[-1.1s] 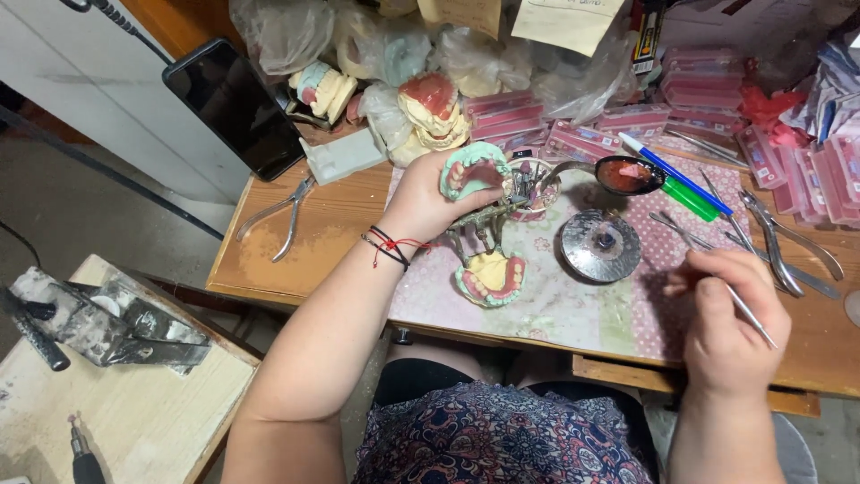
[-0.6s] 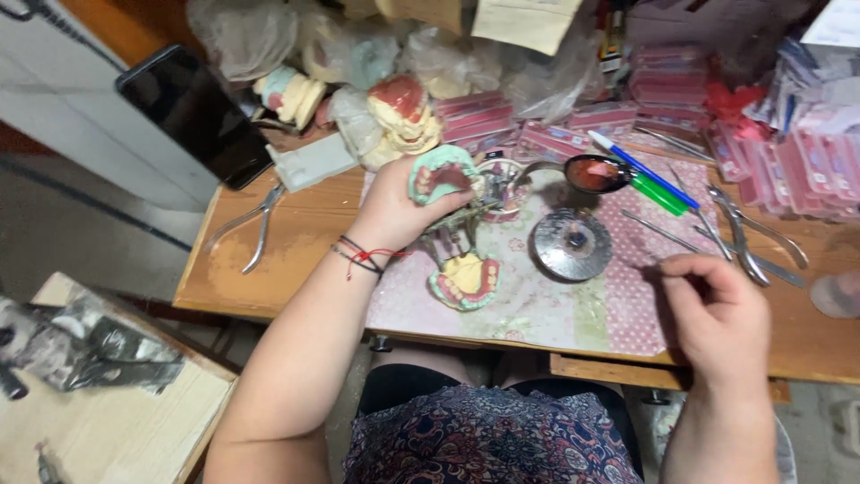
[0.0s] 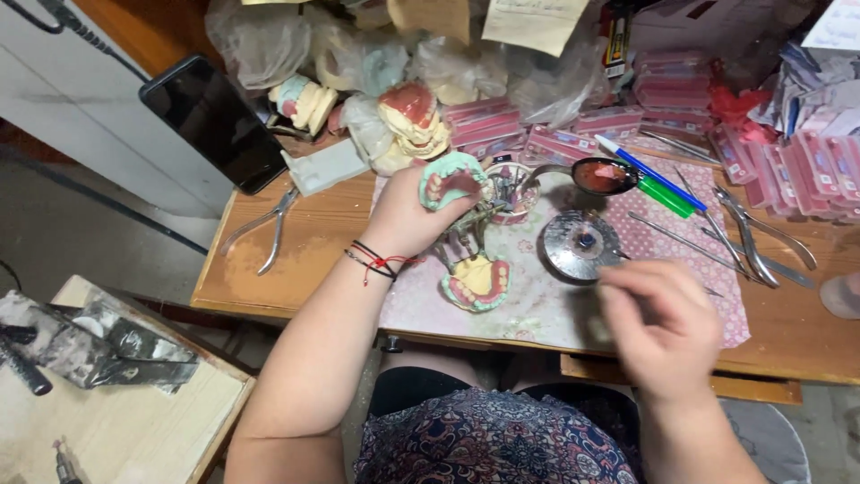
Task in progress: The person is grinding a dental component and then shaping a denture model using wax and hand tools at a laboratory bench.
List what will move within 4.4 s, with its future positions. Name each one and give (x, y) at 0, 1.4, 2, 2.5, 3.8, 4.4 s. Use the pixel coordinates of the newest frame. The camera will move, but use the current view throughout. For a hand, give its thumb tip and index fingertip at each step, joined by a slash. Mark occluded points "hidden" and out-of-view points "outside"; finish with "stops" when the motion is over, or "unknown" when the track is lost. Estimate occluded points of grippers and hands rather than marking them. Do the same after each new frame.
metal articulator with upper and lower denture models: (465, 235) (468, 244) (465, 244) (417, 241) (394, 290) (432, 341)
left hand: (473, 198)/(473, 183) (464, 215)/(465, 192) (461, 212)/(451, 209) (401, 201)/(398, 193) (400, 248)/(385, 230) (428, 303)/(430, 273)
right hand: (604, 285)/(602, 282) (484, 239)/(483, 250) (646, 165)/(638, 152) (619, 273)/(636, 237) (499, 299)/(492, 284) (475, 288)/(437, 298)

